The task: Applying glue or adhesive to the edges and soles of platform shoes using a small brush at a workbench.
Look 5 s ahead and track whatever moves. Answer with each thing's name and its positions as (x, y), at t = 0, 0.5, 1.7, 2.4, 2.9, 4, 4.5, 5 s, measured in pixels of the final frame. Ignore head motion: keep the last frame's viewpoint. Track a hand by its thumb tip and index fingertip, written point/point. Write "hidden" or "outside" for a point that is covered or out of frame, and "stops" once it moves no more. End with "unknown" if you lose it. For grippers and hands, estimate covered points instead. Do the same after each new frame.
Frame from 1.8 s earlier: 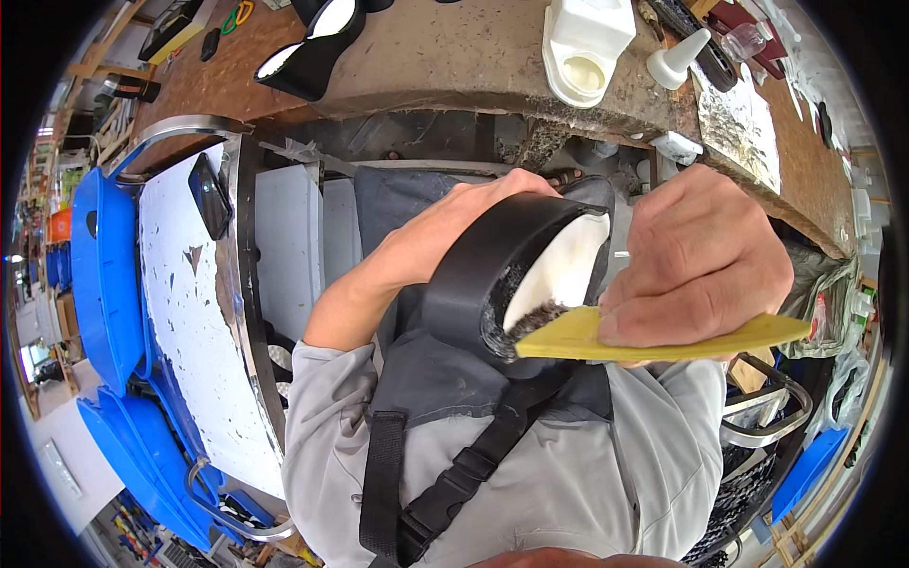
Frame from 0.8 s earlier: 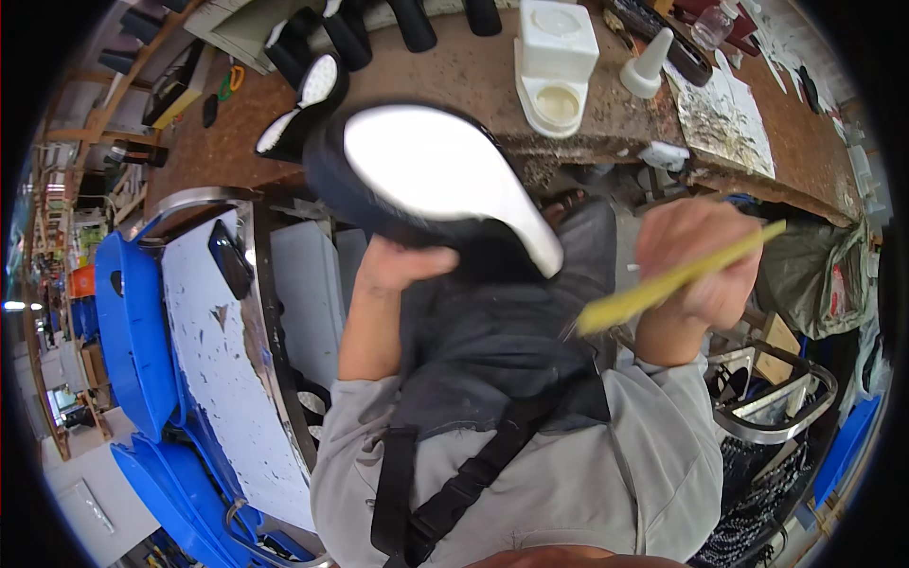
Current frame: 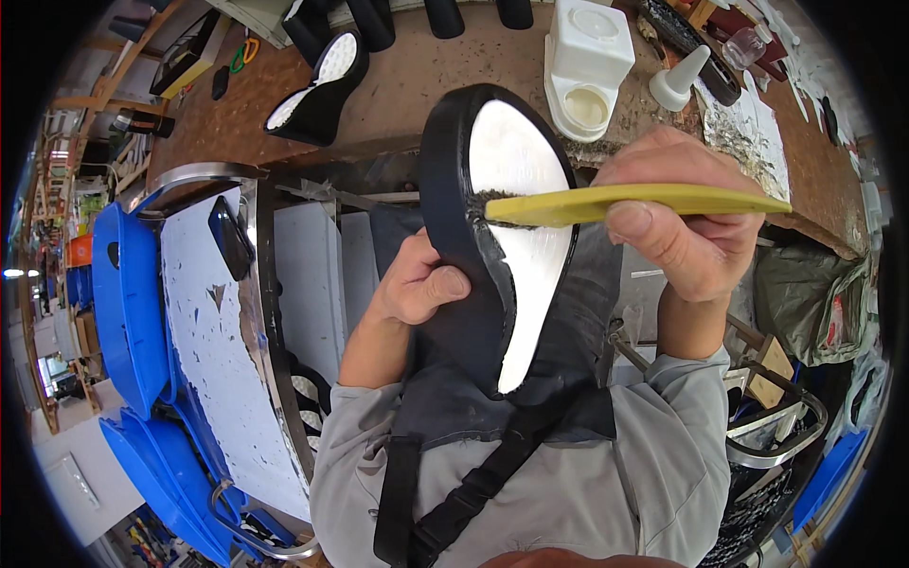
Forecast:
yellow-handled glue brush: (625, 203) (645, 268) (668, 346) (659, 127) (573, 205) (689, 122) (668, 134) (551, 189)
black wedge platform with white sole: (500, 234) (501, 225) (408, 184) (454, 205) (456, 138) hidden hidden hidden
left hand: (458, 285)/(495, 244) (460, 271)/(495, 231) (351, 208)/(381, 137) (424, 262)/(427, 166) (418, 118)/(481, 104) unknown
right hand: (616, 224)/(608, 176) (624, 294)/(632, 251) (665, 391)/(667, 369) (623, 134)/(594, 104) (560, 191)/(555, 199) (673, 97)/(649, 94) (666, 94)/(654, 100) (546, 150)/(531, 166)

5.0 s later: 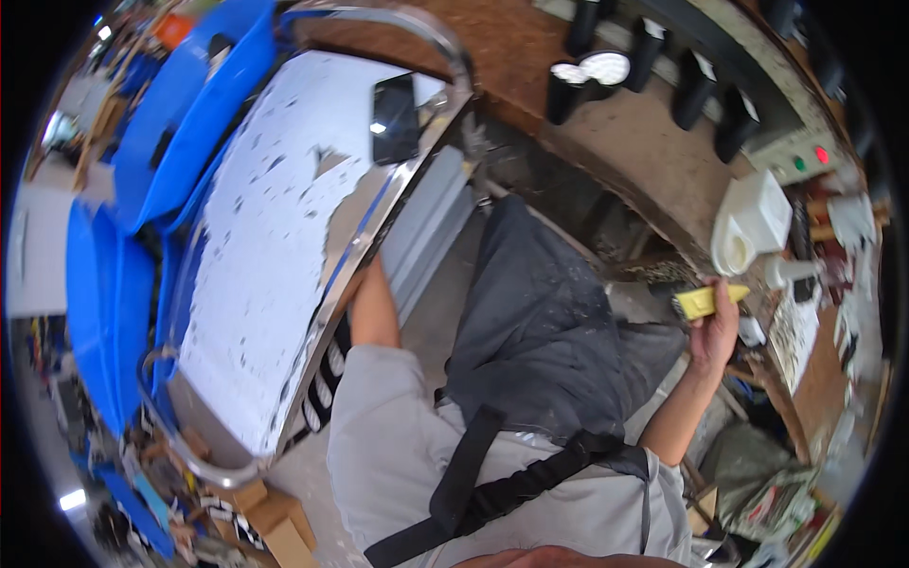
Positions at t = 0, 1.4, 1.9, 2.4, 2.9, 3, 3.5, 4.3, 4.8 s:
yellow-handled glue brush: (706, 300) (748, 282) (766, 311) (801, 324) (791, 379) (786, 385) (771, 407) (753, 433) (759, 436)
black wedge platform with white sole: (584, 82) (636, 272) (664, 293) (667, 328) (675, 331) (680, 328) (705, 332) (685, 353) (666, 376)
left hand: (383, 212)/(377, 208) (644, 259)/(652, 234) (660, 287)/(673, 246) (657, 317)/(693, 293) (661, 323)/(689, 280) (664, 317)/(690, 274) (699, 320)/(721, 290) (695, 332)/(718, 286) (698, 361)/(715, 323)
right hand: (722, 274)/(704, 275) (746, 278)/(744, 273) (769, 304)/(762, 302) (799, 318)/(802, 309) (784, 378)/(791, 366) (779, 385)/(787, 372) (759, 408)/(771, 392) (743, 436)/(755, 416) (752, 454)/(757, 425)

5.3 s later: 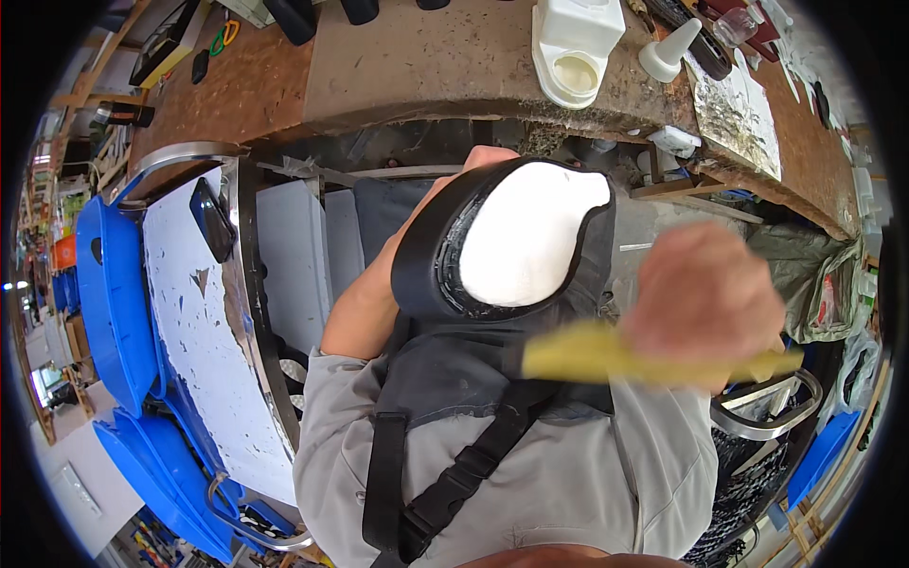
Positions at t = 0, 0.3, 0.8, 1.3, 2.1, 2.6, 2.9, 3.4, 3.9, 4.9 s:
yellow-handled glue brush: (646, 358) (641, 273) (640, 128) (640, 163) (656, 300) (657, 308) (674, 384) (674, 339) (628, 146) (567, 128)
black wedge platform with white sole: (500, 239) (478, 230) (460, 197) (491, 197) (483, 171) (427, 136) (419, 142) (414, 132) (421, 172) hidden
left hand: (535, 245)/(542, 176) (532, 238)/(536, 151) (449, 263)/(466, 151) (465, 270)/(499, 190) (459, 227)/(475, 176) (414, 180)/(401, 123) (348, 174)/(369, 109) (348, 176)/(355, 110) (433, 248)/(423, 135) outside
right hand: (640, 345)/(634, 318) (661, 295)/(651, 263) (642, 133)/(631, 100) (625, 187)/(621, 138) (650, 311)/(647, 278) (682, 317)/(670, 291) (675, 377)/(664, 356) (671, 366)/(664, 318) (636, 164)/(612, 112) (531, 122)/(514, 101)

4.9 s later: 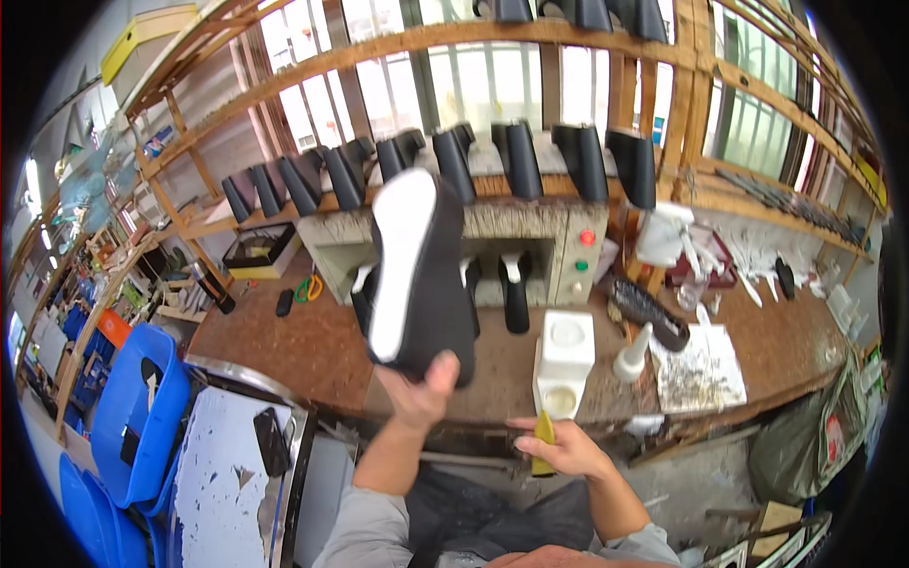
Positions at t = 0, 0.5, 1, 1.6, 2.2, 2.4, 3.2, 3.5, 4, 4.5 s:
yellow-handled glue brush: (544, 443) (634, 339) (643, 371) (522, 464) (477, 459) (496, 460) (570, 444) (584, 397) stops
black wedge platform with white sole: (418, 274) (433, 5) hidden hidden hidden hidden hidden hidden hidden hidden
black wedge platform with white sole: hidden hidden hidden hidden hidden hidden (419, 362) (409, 358) (460, 454) (487, 470)
black wedge platform with white sole: hidden hidden hidden hidden hidden hidden (383, 346) (366, 355) stops
left hand: (442, 351)/(398, 305) outside/(424, 13) (569, 220)/(507, 140) (313, 481)/(295, 474) (329, 499)/(313, 497) (329, 513)/(311, 511) (388, 386)/(377, 353) (408, 373)/(395, 351) (492, 462)/(475, 428) (496, 463)/(473, 438)
right hand: (520, 442)/(512, 426) (612, 328)/(604, 322) (643, 351)/(636, 358) (521, 449)/(515, 453) (470, 446)/(472, 449) (489, 446)/(488, 450) (567, 430)/(556, 434) (577, 399)/(575, 394) (575, 402)/(575, 399) (578, 400)/(574, 403)

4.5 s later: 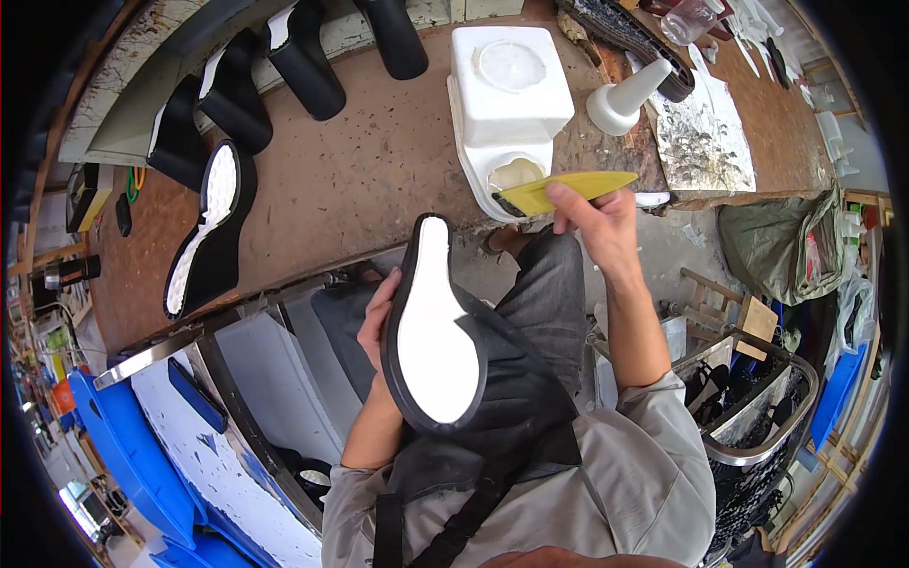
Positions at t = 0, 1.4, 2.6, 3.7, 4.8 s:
yellow-handled glue brush: (564, 190) (538, 538) outside (583, 541) (544, 523)
black wedge platform with white sole: (433, 329) (426, 414) (477, 468) (449, 452) (438, 432)
left hand: (443, 309)/(396, 288) (416, 386)/(354, 424) (480, 451)/(452, 402) (468, 445)/(478, 395) (433, 492)/(445, 412)
right hand: (552, 190)/(545, 192) (513, 534)/(509, 532) outside outside/(581, 558) (519, 536)/(516, 504)

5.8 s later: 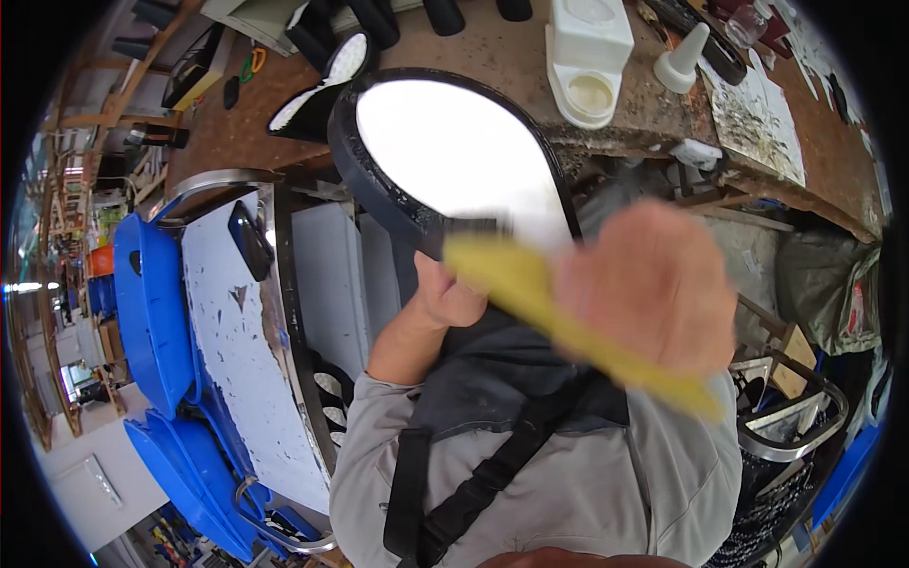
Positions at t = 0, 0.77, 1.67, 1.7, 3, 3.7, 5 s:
yellow-handled glue brush: (575, 319) (643, 361) (637, 403) (655, 414) (665, 238) (562, 231) (548, 198)
black wedge platform with white sole: (454, 177) (423, 196) (426, 190) (431, 189) (470, 215) (463, 117) (341, 240)
left hand: (477, 267)/(485, 213) (397, 245)/(428, 137) (369, 220)/(403, 141) (380, 221)/(406, 144) (459, 300)/(476, 215) (397, 127)/(465, 72) (353, 226)/(335, 259)
right hand: (574, 322)/(577, 301) (635, 391)/(627, 369) (642, 416)/(648, 385) (646, 421)/(648, 394) (642, 258)/(631, 215) (546, 215)/(526, 200) (525, 190)/(520, 184)

